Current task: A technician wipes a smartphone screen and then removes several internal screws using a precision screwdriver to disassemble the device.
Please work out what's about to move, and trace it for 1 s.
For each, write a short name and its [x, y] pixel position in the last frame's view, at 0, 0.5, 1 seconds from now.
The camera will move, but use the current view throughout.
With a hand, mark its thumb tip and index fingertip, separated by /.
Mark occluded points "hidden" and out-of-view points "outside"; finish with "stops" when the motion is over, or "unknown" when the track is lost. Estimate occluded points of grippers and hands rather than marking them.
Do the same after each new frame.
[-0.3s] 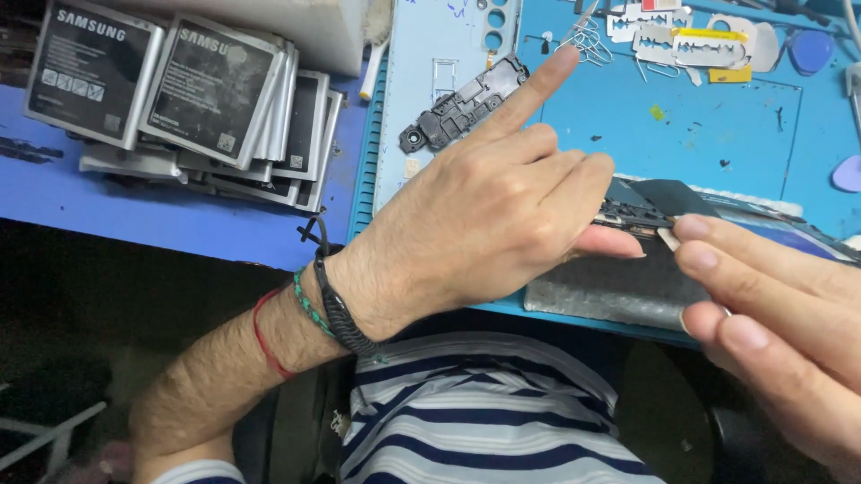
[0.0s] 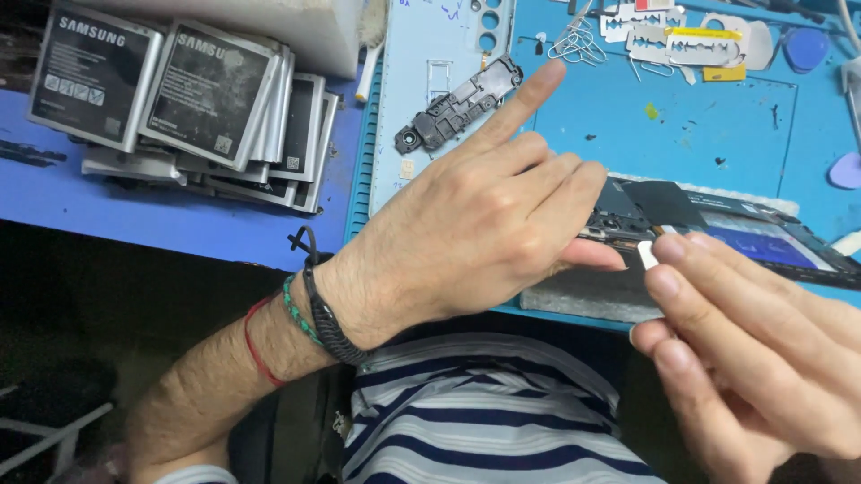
opened smartphone with exposed battery: [700, 223] [655, 241] [654, 246]
thin metal pry tool: [648, 254] [705, 294] [633, 285]
left hand: [639, 259]/[560, 206] [566, 289]/[611, 173] [603, 278]/[679, 164]
right hand: [659, 335]/[669, 329] [773, 391]/[761, 332] [669, 320]/[664, 284]

